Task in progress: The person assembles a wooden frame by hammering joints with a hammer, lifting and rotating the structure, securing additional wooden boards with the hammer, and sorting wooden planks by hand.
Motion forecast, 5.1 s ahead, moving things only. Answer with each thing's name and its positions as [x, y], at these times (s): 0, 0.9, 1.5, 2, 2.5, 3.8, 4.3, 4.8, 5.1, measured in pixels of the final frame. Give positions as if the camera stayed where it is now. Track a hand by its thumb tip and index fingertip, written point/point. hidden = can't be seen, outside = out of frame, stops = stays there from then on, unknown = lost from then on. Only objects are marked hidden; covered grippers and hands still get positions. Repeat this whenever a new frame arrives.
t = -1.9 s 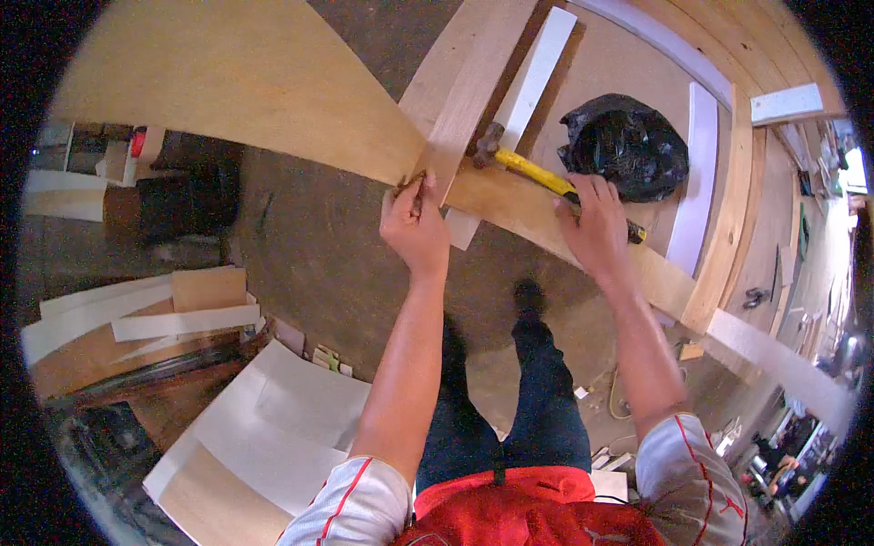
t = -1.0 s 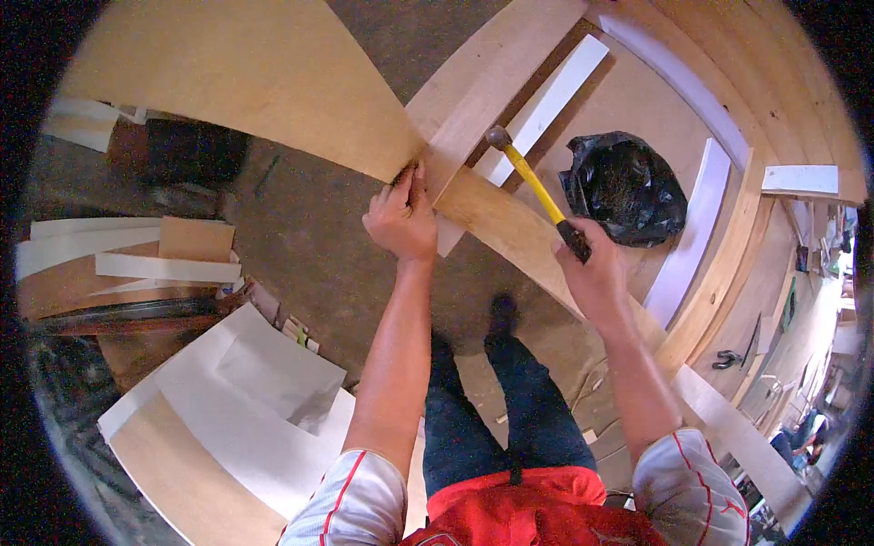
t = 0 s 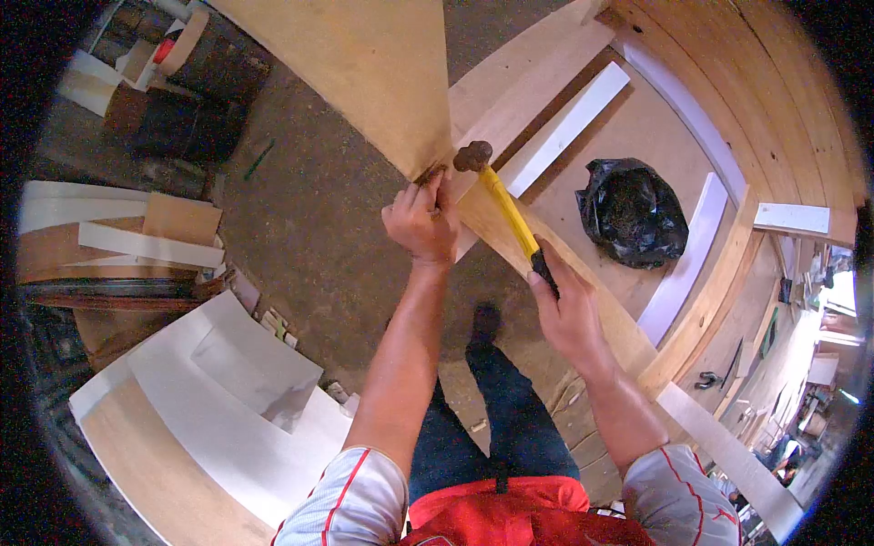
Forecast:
yellow-handled hammer: [509, 210] [494, 201] [493, 205] [493, 208] [483, 214] [497, 208] [501, 209] [496, 216] [526, 225]
left hand: [445, 177]/[442, 175] [446, 176]/[443, 173] [444, 176]/[439, 173] [436, 193]/[414, 173] [435, 190]/[414, 173] [452, 190]/[445, 172] [454, 188]/[445, 172] [417, 193]/[399, 179] [423, 192]/[413, 175]
right hand: [535, 277]/[543, 235] [525, 278]/[525, 227] [522, 272]/[522, 226] [524, 280]/[524, 233] [522, 284]/[517, 239] [528, 280]/[526, 235] [520, 283]/[519, 238] [519, 284]/[520, 241] [520, 296]/[532, 258]

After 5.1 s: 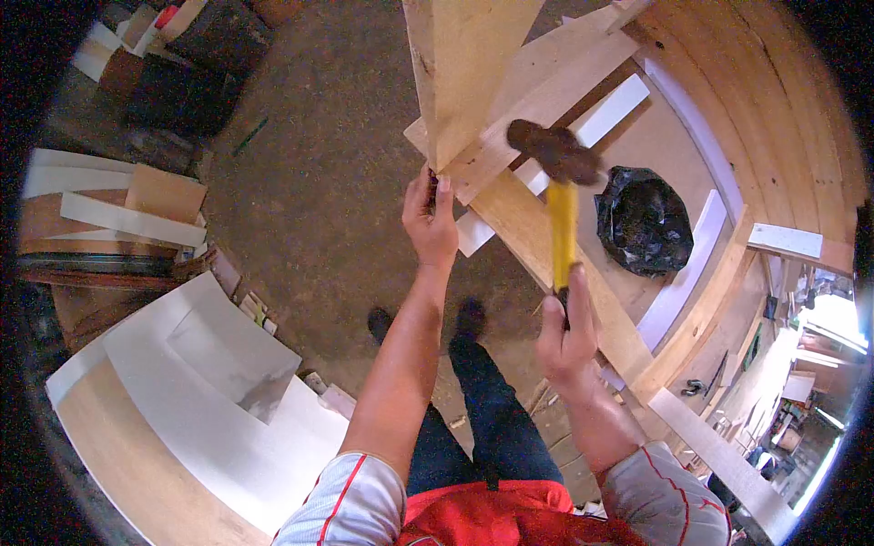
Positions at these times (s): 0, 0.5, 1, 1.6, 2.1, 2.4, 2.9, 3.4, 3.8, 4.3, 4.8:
yellow-handled hammer: [561, 225] [578, 235] [552, 229] [506, 208] [527, 203] [497, 209] [502, 203] [503, 207] [522, 218] [559, 267] [580, 262]
left hand: [444, 181]/[433, 163] [445, 180]/[436, 161] [444, 183]/[431, 165] [443, 185]/[433, 166] [442, 181]/[431, 162] [443, 181]/[432, 165] [445, 182]/[434, 167] [444, 183]/[432, 164] [437, 178]/[436, 163] [423, 174]/[448, 171] [539, 279]/[537, 263]
right hand: [548, 296]/[568, 258] [547, 305]/[577, 268] [535, 290]/[553, 258] [520, 287]/[531, 244] [532, 281]/[548, 236] [511, 277]/[520, 233] [519, 279]/[527, 233] [521, 282]/[530, 234] [532, 289]/[546, 247] [549, 329]/[575, 295] [595, 310]/[613, 288]

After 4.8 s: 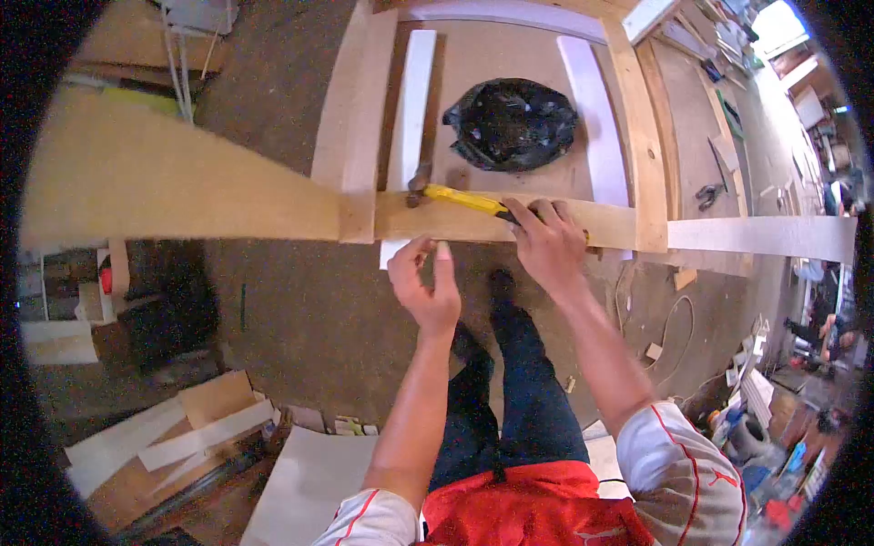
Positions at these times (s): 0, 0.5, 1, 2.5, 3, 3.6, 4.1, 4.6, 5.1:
yellow-handled hammer: [481, 203] [511, 195] [511, 195] [482, 189] [477, 188] [476, 187] [421, 188] [399, 195] [393, 193]
left hand: [441, 249]/[428, 241] [532, 151]/[513, 139] [531, 153]/[514, 146] [354, 206]/[347, 206] stops
right hand: [519, 226]/[512, 200] [545, 131]/[538, 122] [533, 132]/[532, 128] [508, 205]/[505, 179] [509, 198]/[506, 177] [512, 203]/[512, 187] [465, 216]/[447, 182] [452, 220]/[426, 186] [447, 219]/[425, 187]

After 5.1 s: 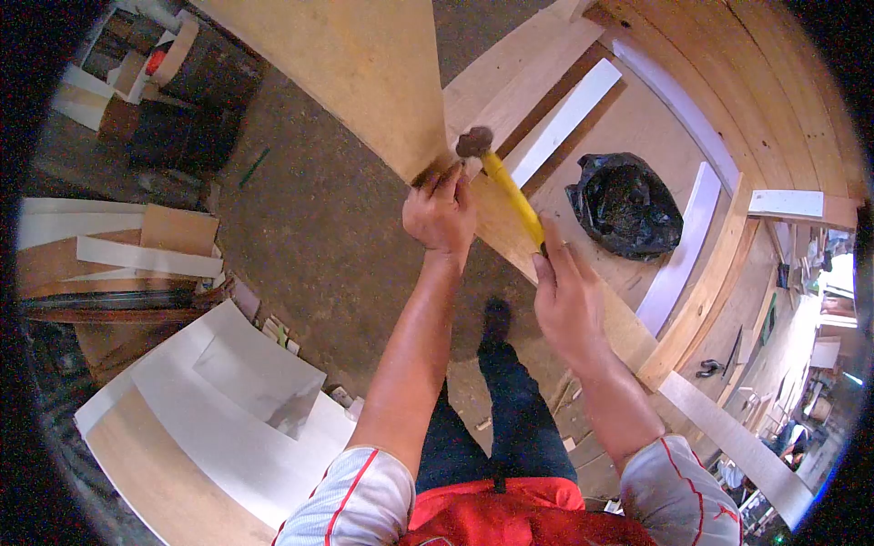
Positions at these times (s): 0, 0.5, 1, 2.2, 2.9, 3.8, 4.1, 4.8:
yellow-handled hammer: [512, 195] [543, 214] [514, 198] [549, 181] [517, 188] [490, 195] [492, 194] [518, 195]
left hand: [463, 172]/[458, 166] [441, 201]/[420, 192] [429, 181]/[418, 172] stops
right hand: [544, 259]/[547, 217] [555, 274]/[566, 248] [540, 257]/[545, 213] [555, 253]/[561, 204] [540, 261]/[538, 212] [534, 257]/[521, 216] [531, 262]/[525, 220] [547, 268]/[542, 217]

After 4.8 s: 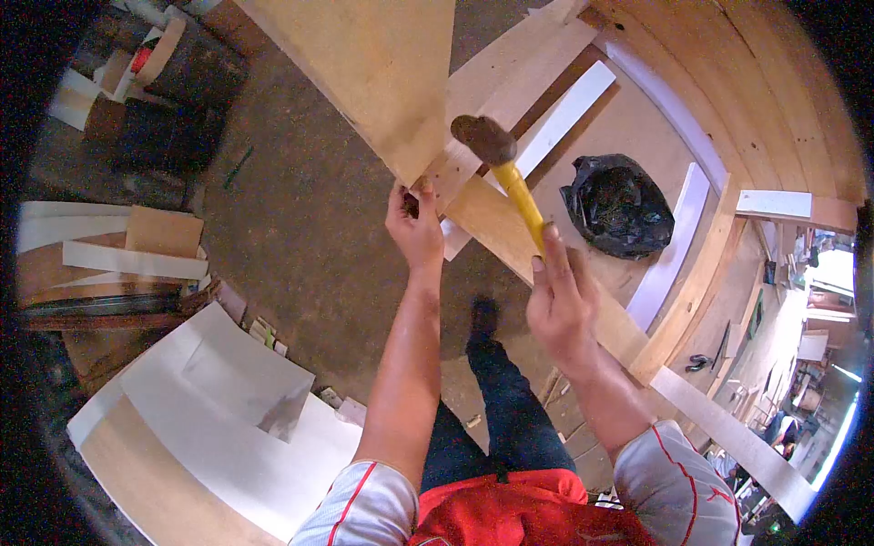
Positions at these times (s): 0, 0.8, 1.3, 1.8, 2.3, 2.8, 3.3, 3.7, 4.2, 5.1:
yellow-handled hammer: [523, 199] [490, 204] [490, 208] [568, 231] [574, 252] [581, 263] stops
left hand: [426, 182]/[415, 172] [425, 182]/[415, 174] [426, 185]/[415, 174] [414, 187]/[426, 184] [413, 197]/[416, 191] [263, 79]/[369, 19] unknown
right hand: [547, 270]/[546, 221] [532, 268]/[516, 219] [525, 267]/[519, 227] [583, 278]/[594, 251] [585, 289]/[602, 264] [718, 479]/[730, 488] [777, 497]/[787, 462] [775, 487]/[781, 454] unknown

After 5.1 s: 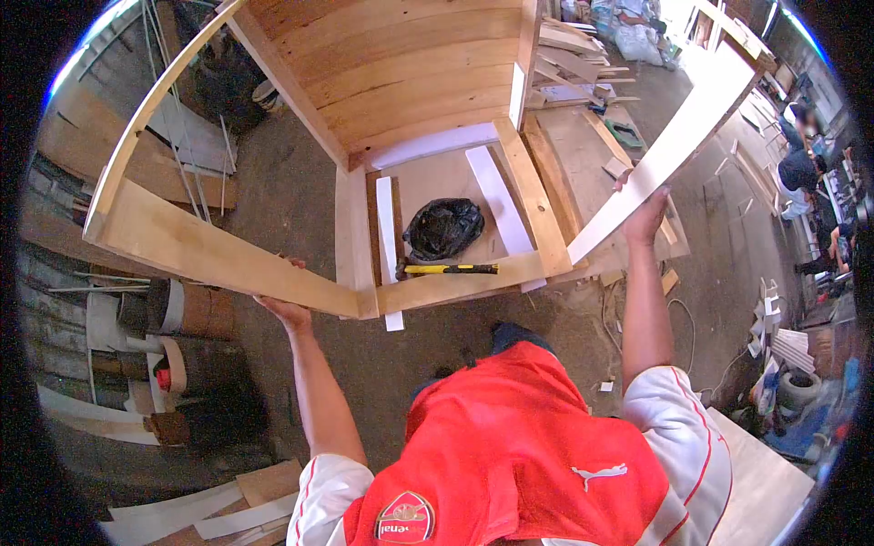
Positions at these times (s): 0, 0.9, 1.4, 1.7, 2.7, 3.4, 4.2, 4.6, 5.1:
left hand: [247, 293]/[271, 256] [258, 296]/[269, 257] [324, 303]/[314, 300] [410, 276]/[404, 273] [630, 160]/[622, 166] [535, 65]/[522, 64] [539, 64]/[524, 58] [585, 95]/[564, 87] [635, 261]/[628, 274]
right hand: [672, 186]/[635, 163] [666, 184]/[634, 164] [693, 179]/[684, 164] [661, 132]/[646, 124] [614, 50]/[603, 32] [533, 31]/outside [541, 20]/outside [537, 21]/outside [579, 110]/[574, 86]

